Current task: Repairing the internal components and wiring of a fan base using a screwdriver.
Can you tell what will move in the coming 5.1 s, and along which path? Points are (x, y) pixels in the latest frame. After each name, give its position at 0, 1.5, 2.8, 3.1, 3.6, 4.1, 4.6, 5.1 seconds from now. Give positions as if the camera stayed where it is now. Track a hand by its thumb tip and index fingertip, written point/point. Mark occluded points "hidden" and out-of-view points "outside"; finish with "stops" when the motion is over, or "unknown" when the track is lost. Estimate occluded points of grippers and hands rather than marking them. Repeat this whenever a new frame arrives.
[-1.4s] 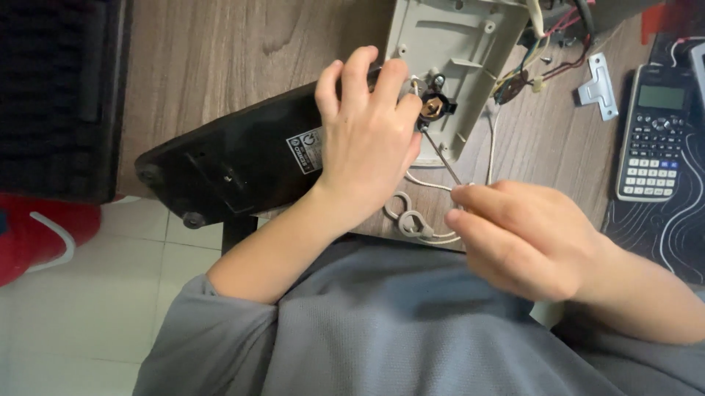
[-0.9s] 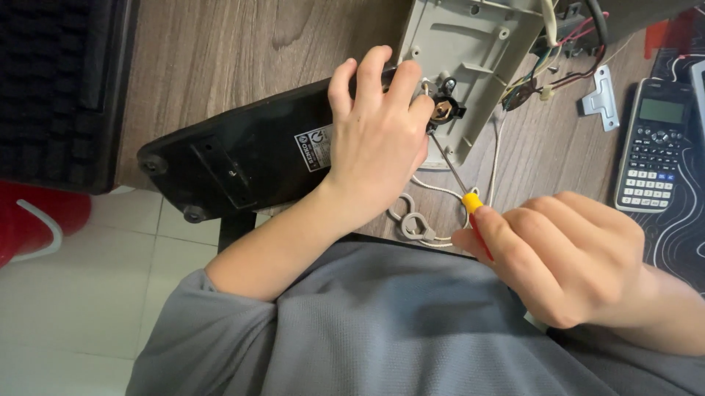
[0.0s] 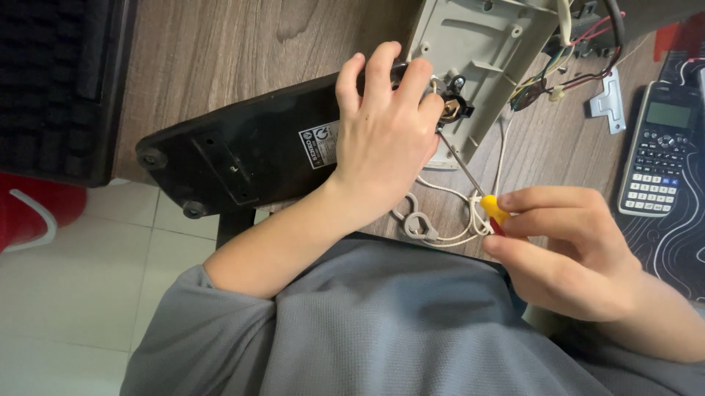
yellow and red screwdriver: (487, 199) (484, 182) (483, 179) (486, 187) (479, 187) stops
right hand: (502, 234)/(492, 236) (511, 225)/(487, 219) (498, 227)/(486, 219) (478, 227)/(514, 217) (483, 230)/(495, 218) (491, 235)/(463, 229) (484, 237)/(457, 230) (480, 227)/(477, 216)

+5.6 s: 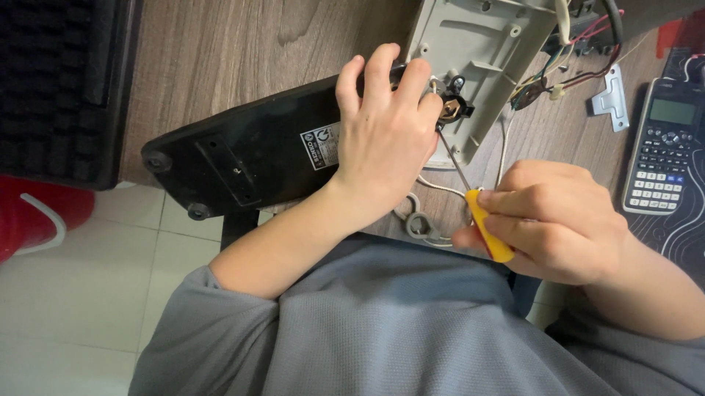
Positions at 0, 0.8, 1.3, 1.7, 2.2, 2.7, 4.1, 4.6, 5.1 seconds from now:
right hand: (459, 233)/(485, 219) (466, 234)/(493, 224) (485, 239)/(457, 225) (462, 238)/(487, 217) (484, 238)/(469, 221) (484, 239)/(462, 226) (478, 230)/(455, 217) (457, 232)/(492, 204) (459, 228)/(473, 206)

